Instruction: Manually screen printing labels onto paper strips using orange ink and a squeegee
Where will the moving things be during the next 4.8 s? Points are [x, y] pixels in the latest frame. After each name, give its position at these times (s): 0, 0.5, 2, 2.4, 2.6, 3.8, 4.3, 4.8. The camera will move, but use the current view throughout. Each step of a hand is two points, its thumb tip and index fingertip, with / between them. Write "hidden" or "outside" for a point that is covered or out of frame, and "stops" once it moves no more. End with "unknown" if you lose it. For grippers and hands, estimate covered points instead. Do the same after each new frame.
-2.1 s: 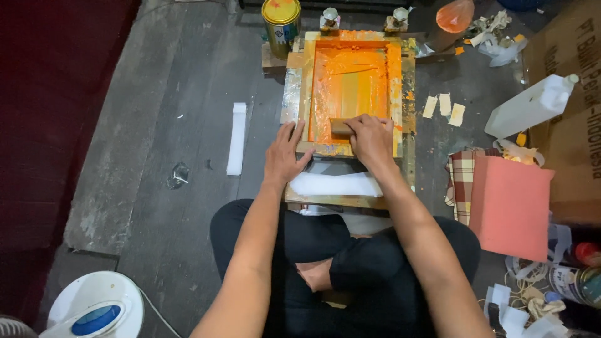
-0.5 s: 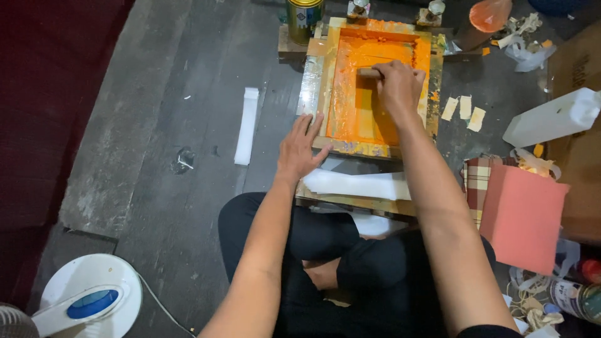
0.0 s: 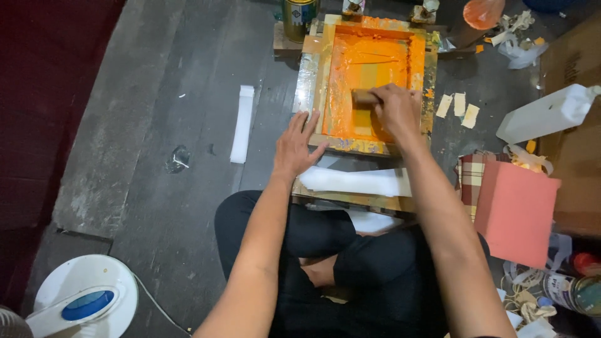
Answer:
wooden squeegee: [372, 97] [371, 133] [411, 109] stops
left hand: [328, 143]/[319, 110] [328, 143]/[319, 110] [334, 148]/[317, 109] [332, 151]/[315, 116] [329, 148]/[315, 117] [319, 133]/[315, 128] [315, 134]/[319, 121] [318, 142]/[318, 132]
right hand: [375, 105]/[370, 93] [377, 142]/[370, 128] [407, 118]/[425, 100] [404, 131]/[431, 113] [410, 155]/[439, 138] [425, 219]/[434, 213] [424, 203]/[428, 195] [406, 178]/[411, 174]

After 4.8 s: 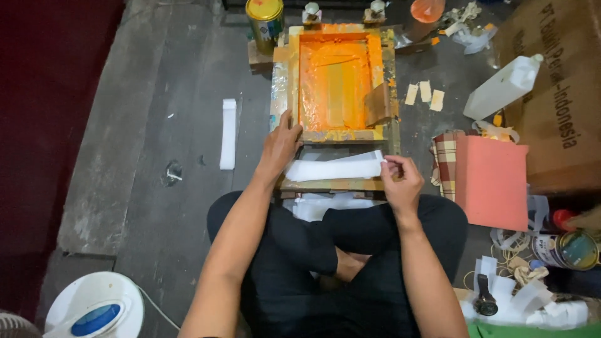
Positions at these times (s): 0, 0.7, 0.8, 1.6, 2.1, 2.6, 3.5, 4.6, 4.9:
wooden screen frame with orange ink: [337, 83] [340, 65] [343, 55] [344, 46] [339, 66] [339, 86] stops
translucent white paper strip: hidden [333, 120] [333, 120] [332, 98] [333, 142] [322, 175] [313, 160] [229, 117] [233, 115]
left hand: [299, 144]/[298, 133] [299, 106]/[296, 96] [301, 91]/[296, 79] [295, 64]/[297, 52] [300, 104]/[298, 91] [301, 142]/[301, 128] [312, 157]/[313, 156] [233, 133]/[218, 126] [240, 133]/[223, 127]
right hand: [382, 163]/[386, 159] [364, 161]/[366, 160] [356, 154]/[358, 151] [334, 131]/[334, 130] [349, 167]/[345, 161] [342, 186]/[340, 183] [330, 195]/[323, 192] [335, 165]/[335, 159] [325, 174]/[328, 157]

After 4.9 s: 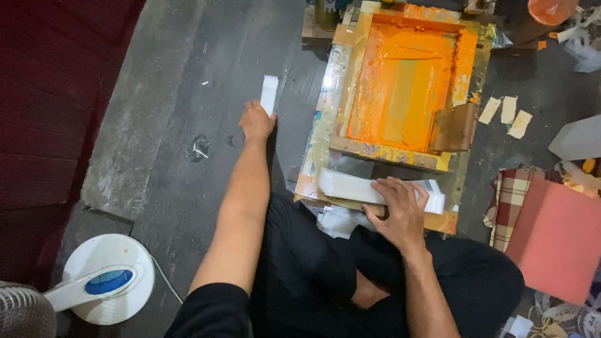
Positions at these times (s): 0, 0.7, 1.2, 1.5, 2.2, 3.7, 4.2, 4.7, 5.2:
wooden screen frame with orange ink: [406, 86] [406, 86] [406, 86] [406, 86] [406, 86] [406, 86] [407, 74] [426, 45] [426, 41]
translucent white paper strip: [268, 101] [261, 133] stops
translucent white paper strip: hidden [380, 176] [382, 177] [403, 194] [457, 177] [428, 212] [389, 239] [389, 159] [392, 114]
left hand: [272, 116]/[254, 106] [278, 104]/[262, 94] [345, 168]/[349, 146] [379, 204]/[378, 180] [376, 211]/[377, 186] [338, 161]/[341, 149] [347, 139]/[347, 118] [358, 73]/[363, 52] [358, 68]/[363, 45]
right hand: [363, 204]/[372, 186] [419, 184]/[435, 184] [420, 186]/[428, 191] [437, 193]/[452, 190] [492, 190]/[507, 187] [423, 235]/[440, 209] [392, 255]/[392, 226] [393, 182]/[396, 154] [390, 130]/[404, 114]

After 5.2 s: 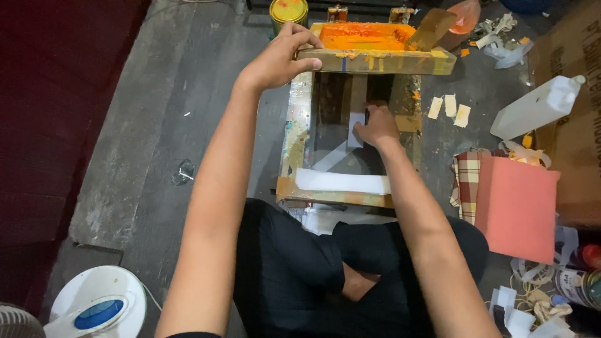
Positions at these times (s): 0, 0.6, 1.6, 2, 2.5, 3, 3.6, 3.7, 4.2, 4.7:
wooden squeegee: [431, 30] [431, 30] [431, 30] [431, 30] [431, 30] [431, 30] [431, 30] [431, 30] [431, 30] [395, 115]
wooden screen frame with orange ink: [372, 45] [372, 47] [371, 50] [370, 51] [370, 54] [368, 65] [360, 91] stops
translucent white paper strip: [358, 111] [356, 113] [356, 115] [357, 116] [357, 117] [356, 128] hidden hidden hidden hidden
left hand: [317, 66]/[318, 48] [318, 69]/[319, 51] [318, 75]/[319, 57] [317, 78]/[319, 59] [318, 84]/[318, 65] [322, 105]/[321, 86] [317, 150]/[318, 135] [317, 152]/[318, 135] [326, 153]/[318, 142] [326, 148]/[314, 131]
right hand: [359, 125]/[369, 110] [352, 147]/[351, 129] [355, 149]/[353, 129] [356, 150]/[354, 131] [354, 150]/[354, 130] [363, 163]/[367, 138] [401, 161]/[400, 158] [401, 162]/[400, 159] [405, 144]/[420, 133] [403, 118]/[412, 116]

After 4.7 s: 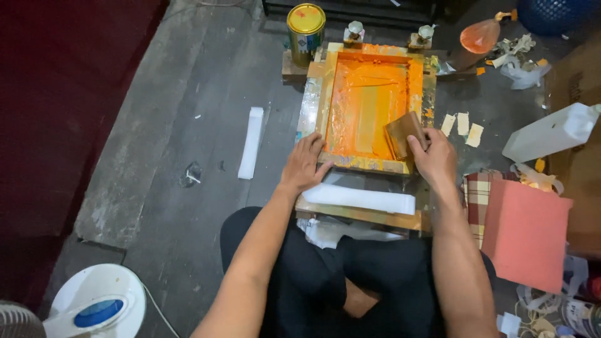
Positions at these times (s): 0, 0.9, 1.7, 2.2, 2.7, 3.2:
wooden squeegee: [406, 135] [379, 113] [379, 149] [369, 97] [368, 103] [376, 146]
right hand: [412, 138]/[421, 136] [380, 127]/[376, 118] [373, 169]/[370, 150] [378, 108]/[377, 104] [374, 114]/[373, 109] [378, 160]/[370, 156]

